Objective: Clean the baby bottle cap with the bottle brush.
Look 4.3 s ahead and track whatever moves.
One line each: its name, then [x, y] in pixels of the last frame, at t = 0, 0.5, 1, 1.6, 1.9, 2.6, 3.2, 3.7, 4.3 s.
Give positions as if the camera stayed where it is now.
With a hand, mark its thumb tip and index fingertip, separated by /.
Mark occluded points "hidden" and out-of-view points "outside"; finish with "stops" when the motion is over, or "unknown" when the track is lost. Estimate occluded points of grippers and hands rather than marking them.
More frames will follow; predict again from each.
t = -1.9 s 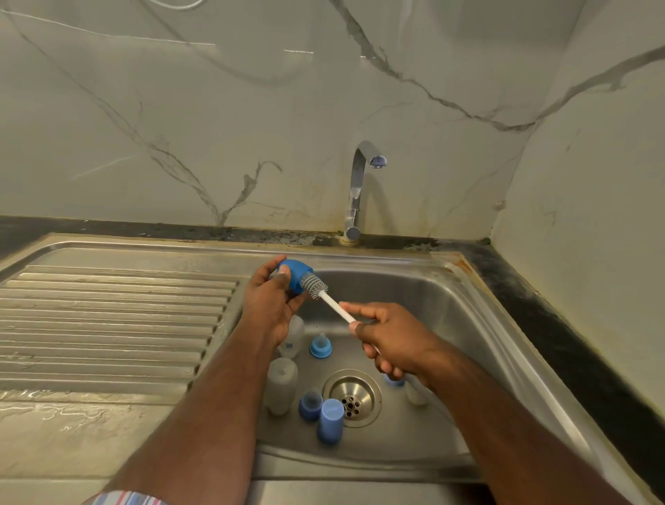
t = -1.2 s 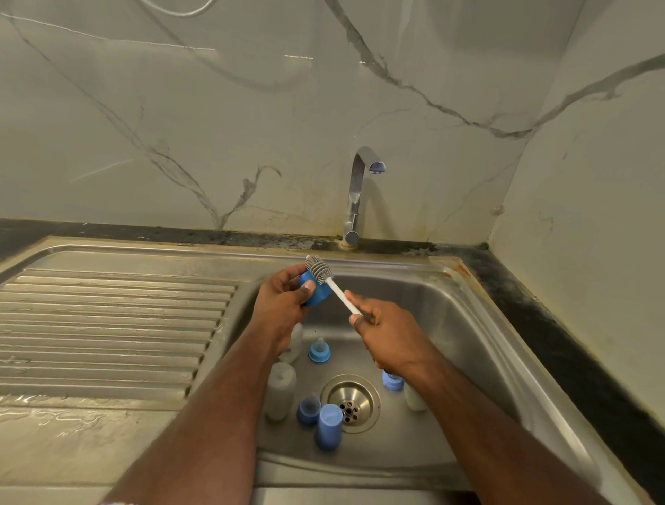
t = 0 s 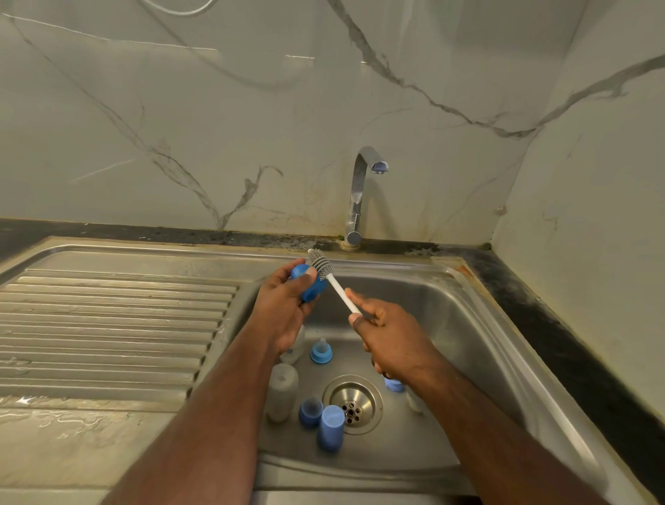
white bottle brush with grey bristles: [342, 294] [347, 292] [353, 290] [357, 293] [355, 292] [356, 286] [353, 300] [354, 286] [347, 296]
dark blue baby bottle cap: [306, 282] [313, 279] [317, 280] [316, 276] [320, 281] [325, 285] [323, 275] [314, 278] [308, 279]
left hand: [312, 277]/[306, 264] [320, 287]/[316, 268] [323, 289]/[318, 265] [317, 285]/[310, 261] [321, 289]/[319, 266] [328, 297]/[326, 267] [322, 286]/[320, 262] [314, 281]/[310, 263] [310, 274]/[309, 261]
right hand: [355, 311]/[349, 282] [358, 311]/[351, 282] [363, 307]/[357, 280] [367, 308]/[361, 281] [365, 308]/[359, 280] [367, 303]/[363, 277] [365, 313]/[359, 287] [365, 306]/[362, 279] [355, 315]/[350, 288]

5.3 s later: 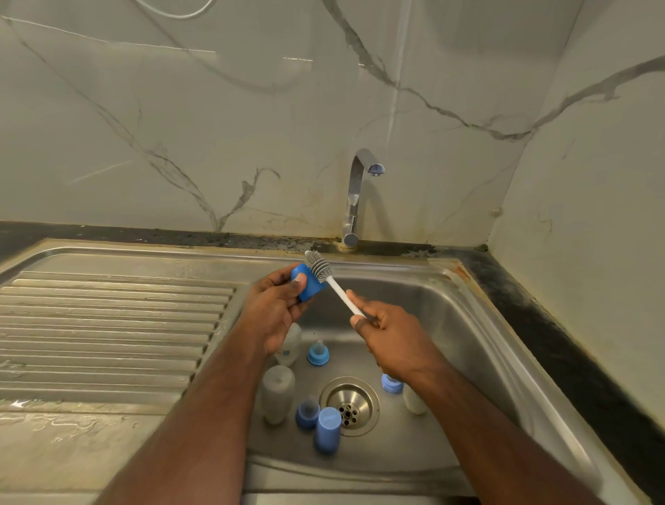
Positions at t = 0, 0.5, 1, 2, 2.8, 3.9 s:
white bottle brush with grey bristles: [342, 295] [354, 292] [338, 300] [356, 292] [351, 303] [349, 293]
left hand: [304, 280]/[304, 269] [311, 284]/[307, 265] [318, 294]/[306, 270] [321, 295]/[305, 271] [312, 293]/[307, 268] [310, 282]/[296, 269]
right hand: [354, 313]/[348, 283] [363, 309]/[360, 282] [353, 315]/[346, 286] [366, 309]/[362, 283] [361, 318]/[357, 291] [359, 311]/[356, 280]

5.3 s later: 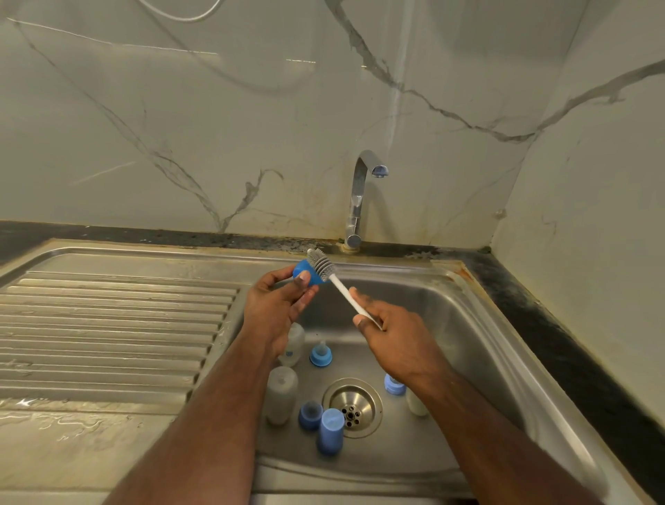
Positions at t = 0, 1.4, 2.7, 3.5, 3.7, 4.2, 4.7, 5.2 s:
white bottle brush with grey bristles: [346, 293] [340, 294] [347, 301] [332, 315] [334, 304] [332, 299] [335, 304] [349, 313]
dark blue baby bottle cap: [308, 274] [310, 283] [288, 278] [301, 277] [298, 275] [302, 277] [304, 275] [297, 273]
left hand: [306, 276]/[300, 270] [307, 274]/[314, 281] [281, 276]/[289, 275] [291, 274]/[294, 277] [290, 271]/[294, 273] [293, 273]/[299, 274] [295, 270]/[297, 270] [292, 270]/[289, 269]
right hand: [359, 312]/[356, 280] [350, 315]/[348, 283] [367, 317]/[357, 294] [351, 329]/[338, 309] [353, 321]/[343, 299] [352, 318]/[342, 286] [352, 322]/[341, 299] [368, 330]/[354, 309]

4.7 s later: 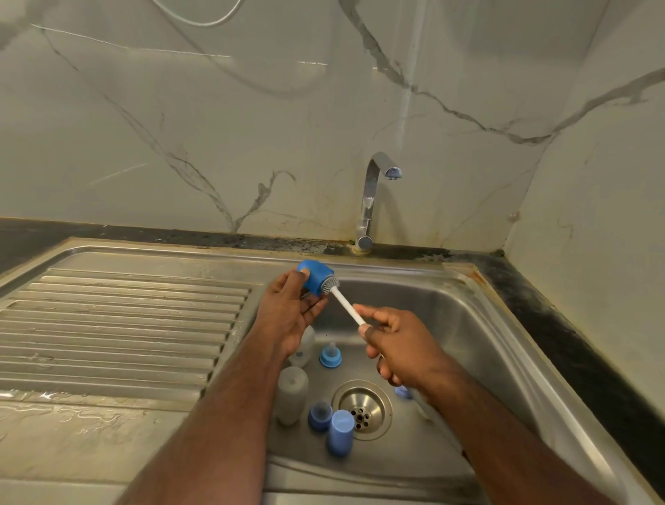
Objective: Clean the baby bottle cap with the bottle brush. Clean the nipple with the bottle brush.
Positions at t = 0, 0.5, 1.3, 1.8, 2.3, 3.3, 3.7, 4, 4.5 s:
white bottle brush with grey bristles: [347, 305] [361, 315] [404, 326] [401, 332] [400, 333] [399, 325] [370, 306] [366, 312] [358, 307]
dark blue baby bottle cap: [316, 276] [309, 274] [356, 337] [368, 354] [362, 351] stops
clear nipple with turquoise ring: [330, 356] [330, 356] [330, 356] hidden hidden [348, 329] [333, 300] [333, 297] [336, 303]
left hand: [307, 271]/[309, 271] [305, 271]/[301, 270] [354, 346]/[358, 321] [361, 346]/[368, 334] [356, 351]/[366, 327] [344, 311]/[346, 314] [323, 291]/[320, 276] [326, 293]/[324, 285] [332, 300]/[333, 288]
right hand: [364, 323]/[353, 301] [379, 332]/[365, 310] [422, 349]/[405, 336] [414, 347]/[405, 346] [411, 348]/[403, 343] [413, 344]/[404, 343] [382, 323]/[371, 303] [379, 329]/[368, 310] [372, 320]/[364, 301]

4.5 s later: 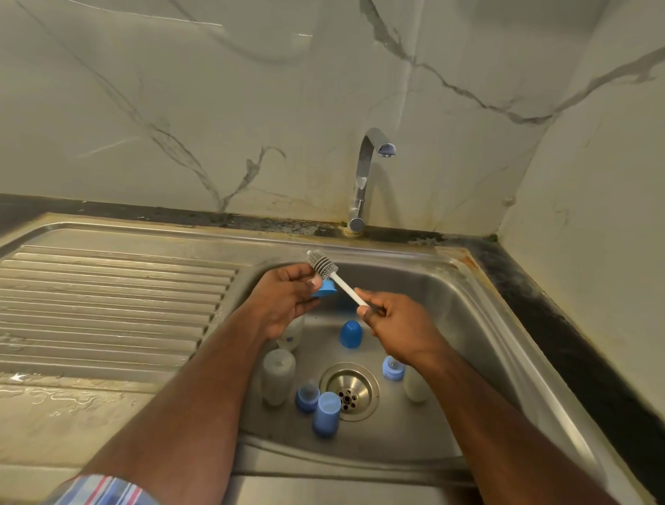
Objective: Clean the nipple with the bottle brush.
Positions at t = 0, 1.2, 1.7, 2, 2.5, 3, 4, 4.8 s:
white bottle brush with grey bristles: [347, 289] [361, 278] [357, 286] [351, 283] [352, 285] [347, 277] stops
clear nipple with turquoise ring: [324, 285] [321, 279] [320, 277] [316, 273] [316, 272] [317, 274] [314, 270] [314, 266]
left hand: [321, 283]/[322, 270] [314, 278]/[315, 263] [313, 276]/[314, 261] [307, 272]/[310, 257] [314, 275]/[311, 255] [311, 277]/[313, 261] [308, 273]/[311, 258] [306, 270]/[311, 256]
right hand: [361, 304]/[353, 284] [375, 294]/[371, 274] [371, 301]/[364, 283] [366, 298]/[359, 280] [365, 300]/[358, 280] [364, 297]/[357, 276] stops

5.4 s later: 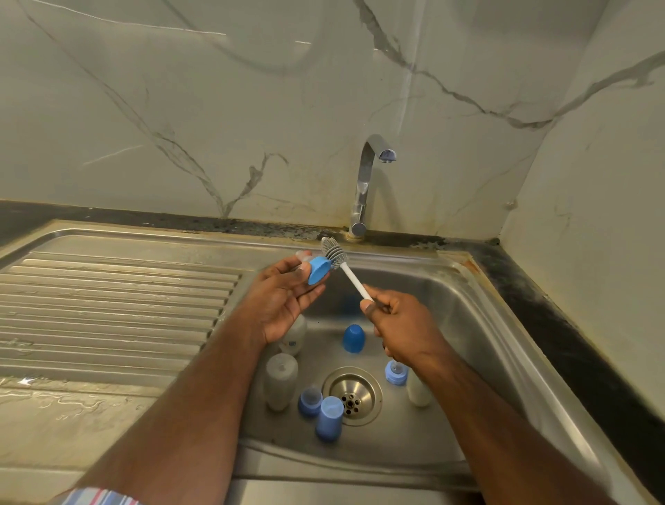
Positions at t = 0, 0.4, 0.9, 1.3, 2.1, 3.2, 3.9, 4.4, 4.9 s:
white bottle brush with grey bristles: [355, 281] [355, 282] [350, 285] [353, 285] [344, 292] [356, 281] [344, 290] [357, 291] [350, 288]
left hand: [308, 269]/[311, 259] [309, 271]/[312, 263] [309, 271]/[310, 267] [307, 263]/[319, 272] [316, 282]/[314, 262] [315, 292]/[315, 262] [322, 293]/[318, 266] [324, 286]/[319, 258] [321, 285]/[316, 261]

